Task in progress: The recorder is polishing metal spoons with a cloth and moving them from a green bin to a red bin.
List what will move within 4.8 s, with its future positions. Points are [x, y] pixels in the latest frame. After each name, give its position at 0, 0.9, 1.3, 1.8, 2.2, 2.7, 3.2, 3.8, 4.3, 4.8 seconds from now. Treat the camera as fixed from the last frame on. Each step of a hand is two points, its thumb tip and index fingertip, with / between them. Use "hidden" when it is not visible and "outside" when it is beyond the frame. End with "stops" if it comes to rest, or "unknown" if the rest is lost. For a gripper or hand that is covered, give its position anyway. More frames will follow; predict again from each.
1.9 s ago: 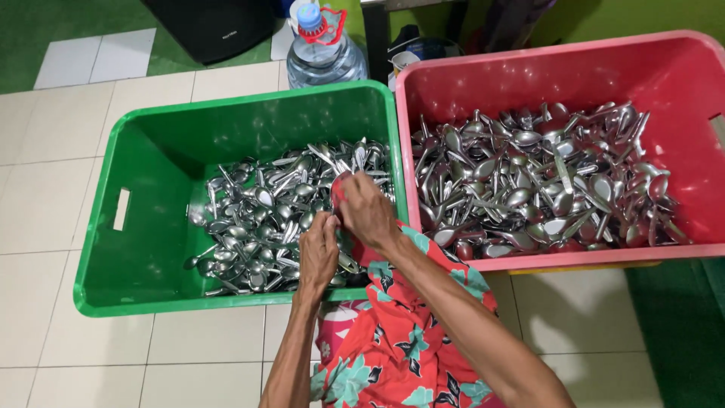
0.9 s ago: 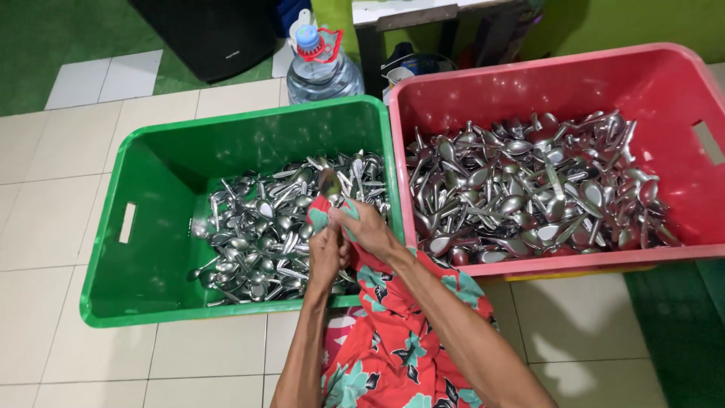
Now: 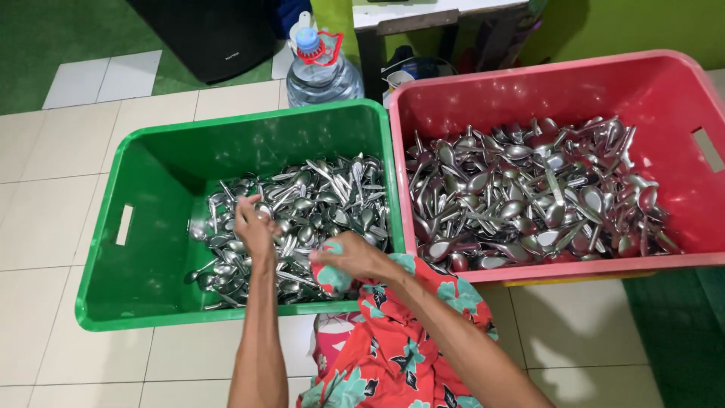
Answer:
small metal spoon: [278, 229] [311, 227] [300, 226] [298, 227] [324, 239] [320, 240] hidden hidden hidden hidden
left hand: [246, 200]/[263, 197] [287, 196]/[297, 205] [262, 190]/[275, 201] [282, 217]/[290, 215] [316, 243]/[326, 246] [312, 251]/[315, 247] [322, 173]/[317, 154] [276, 243]/[278, 238] [290, 248]/[279, 234] [293, 240]/[287, 243]
right hand: [315, 255]/[327, 264] [332, 238]/[330, 233] [328, 248]/[332, 247] [332, 230]/[338, 224] [339, 208]/[336, 193] [345, 205]/[344, 200] [340, 251]/[348, 251] [338, 236]/[346, 229] [338, 240]/[342, 232] [337, 238]/[341, 231]

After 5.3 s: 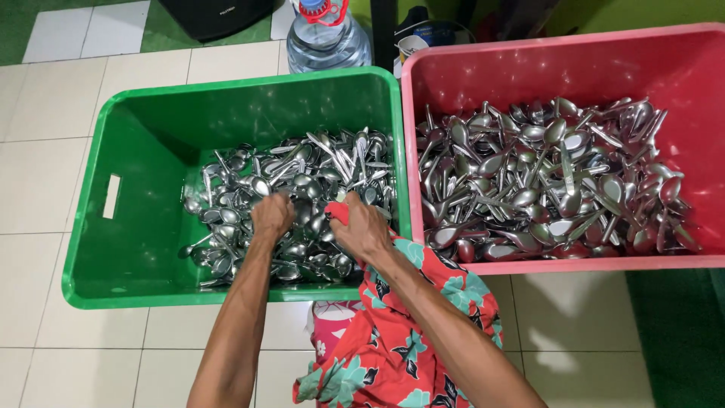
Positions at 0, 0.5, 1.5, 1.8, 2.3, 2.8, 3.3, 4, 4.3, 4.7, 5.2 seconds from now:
red floral cloth: [406, 326] [404, 324] [398, 323] [401, 323] [402, 320] [403, 316] [405, 312] [406, 321] [405, 318] [405, 316] [404, 306]
large metal serving spoon: hidden hidden [311, 182] [287, 163] [300, 151] [307, 183] [335, 196] [336, 187] [340, 191] [336, 195] [323, 192]
left hand: [290, 207]/[289, 209] [233, 170]/[236, 170] [284, 140]/[288, 141] [252, 110]/[252, 112] [325, 174]/[338, 191] [302, 211]/[319, 216] [326, 226]/[340, 241] [322, 224]/[340, 240] [323, 227]/[342, 242] [321, 228]/[343, 241] [316, 225]/[336, 236]
right hand: [339, 219]/[344, 210] [340, 208]/[348, 202] [319, 206]/[317, 204] [315, 235]/[321, 230] [322, 220]/[325, 220] [338, 182]/[344, 169] [346, 171]/[350, 176] [340, 197]/[342, 196] [351, 177]/[353, 177] [352, 180]/[349, 181] [366, 160]/[369, 163]

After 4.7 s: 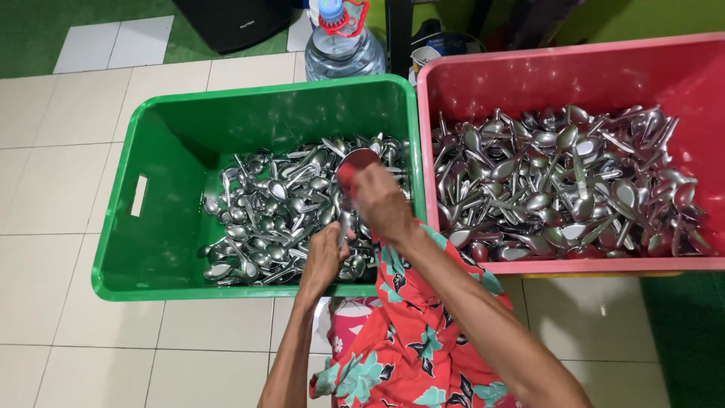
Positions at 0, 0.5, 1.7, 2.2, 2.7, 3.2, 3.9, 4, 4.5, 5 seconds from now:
large metal serving spoon: [348, 198] [335, 196] [337, 195] [343, 205] [339, 196] [350, 200] [360, 204] [358, 205] [354, 194] [334, 215]
left hand: [333, 230]/[354, 243] [328, 227]/[347, 239] [326, 229]/[343, 241] [332, 229]/[350, 246] [334, 226]/[343, 232] [346, 236]/[347, 240] [356, 233]/[354, 236] [352, 228]/[351, 226] [398, 268]/[350, 221] [287, 172]/[323, 167]
right hand: [363, 185]/[361, 185] [377, 164]/[380, 167] [359, 215]/[341, 192] [358, 199]/[331, 171] [396, 174]/[394, 144] [350, 177]/[353, 167] [363, 162]/[359, 182] [361, 168]/[349, 188] [361, 187]/[364, 200] [324, 217]/[328, 225]

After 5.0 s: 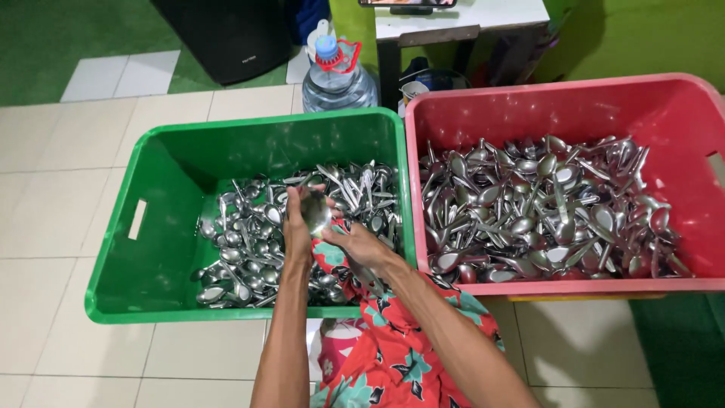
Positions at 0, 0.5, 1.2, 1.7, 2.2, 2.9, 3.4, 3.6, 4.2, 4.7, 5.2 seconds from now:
large metal serving spoon: [331, 230] [282, 215] [289, 213] [327, 210] [300, 197] [304, 211] [292, 213] [328, 218] [329, 229] [314, 236] [493, 201]
left hand: [287, 188]/[322, 185] [217, 177]/[262, 172] [238, 169]/[268, 183] [316, 180]/[330, 190] [261, 185]/[304, 172] [322, 216]/[330, 231] [292, 224]/[310, 226] [323, 234]/[335, 235] [328, 244]/[324, 244] [315, 253]/[316, 251] [456, 252]/[457, 227]
right hand: [322, 232]/[325, 241] [320, 229]/[322, 245] [331, 253]/[332, 246] [332, 235]/[337, 236] [320, 232]/[328, 236] [322, 247]/[339, 247] [343, 217]/[345, 231] [352, 209]/[350, 206] [350, 203]/[338, 200] [353, 212]/[352, 213] [334, 239]/[358, 208]

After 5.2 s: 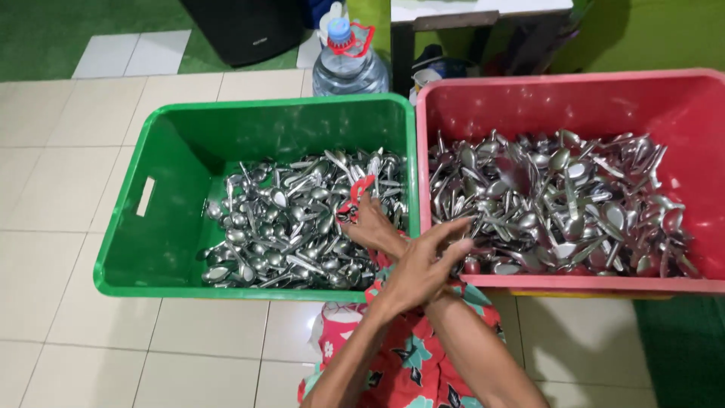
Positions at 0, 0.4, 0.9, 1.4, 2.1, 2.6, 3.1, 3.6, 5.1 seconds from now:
red floral cloth: [406, 340] [402, 304] [401, 305] [406, 286] [404, 319] [408, 311] [402, 299] stops
large metal serving spoon: [502, 193] [593, 195] stops
small metal spoon: hidden hidden hidden hidden hidden hidden hidden [300, 182] [336, 211]
left hand: [463, 243]/[464, 217] [351, 220]/[349, 226] [341, 200]/[351, 228] [375, 217]/[361, 207] [321, 238]/[309, 236] [322, 232]/[315, 231] [315, 224]/[314, 228] [304, 188]/[306, 192] [339, 219]/[347, 223]
right hand: [339, 226]/[364, 195] [357, 171]/[354, 169] [385, 139]/[360, 146] [414, 160]/[412, 168] [357, 222]/[365, 188] [358, 208]/[363, 200] [361, 211]/[365, 205] [370, 199]/[372, 192] [353, 205]/[351, 199]

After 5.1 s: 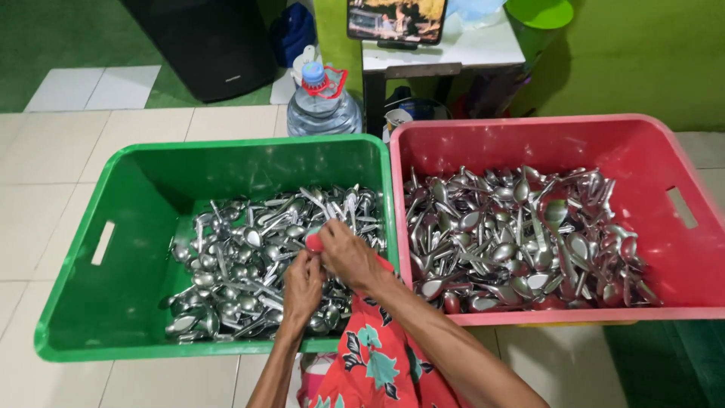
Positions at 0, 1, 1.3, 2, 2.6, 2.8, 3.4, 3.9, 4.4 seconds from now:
red floral cloth: [379, 346] [384, 367] [380, 364] [380, 360] [382, 362] [382, 370] [377, 363] stops
small metal spoon: [312, 254] [316, 249] [314, 251] [312, 281] [305, 249] [292, 255] [300, 243] [264, 229] [300, 253]
left hand: [315, 263]/[323, 266] [317, 257]/[326, 265] [319, 261]/[327, 261] [313, 242]/[314, 238] [294, 232]/[311, 221] [270, 228]/[281, 220] [303, 222]/[298, 235] [263, 218]/[279, 218] [296, 254]/[317, 268]
right hand: [330, 248]/[327, 242] [324, 236]/[319, 228] [330, 232]/[324, 225] [320, 237]/[326, 245] [324, 257]/[314, 252] [321, 279]/[302, 275] [322, 269]/[318, 239] [317, 278]/[323, 279] [313, 259]/[301, 241]

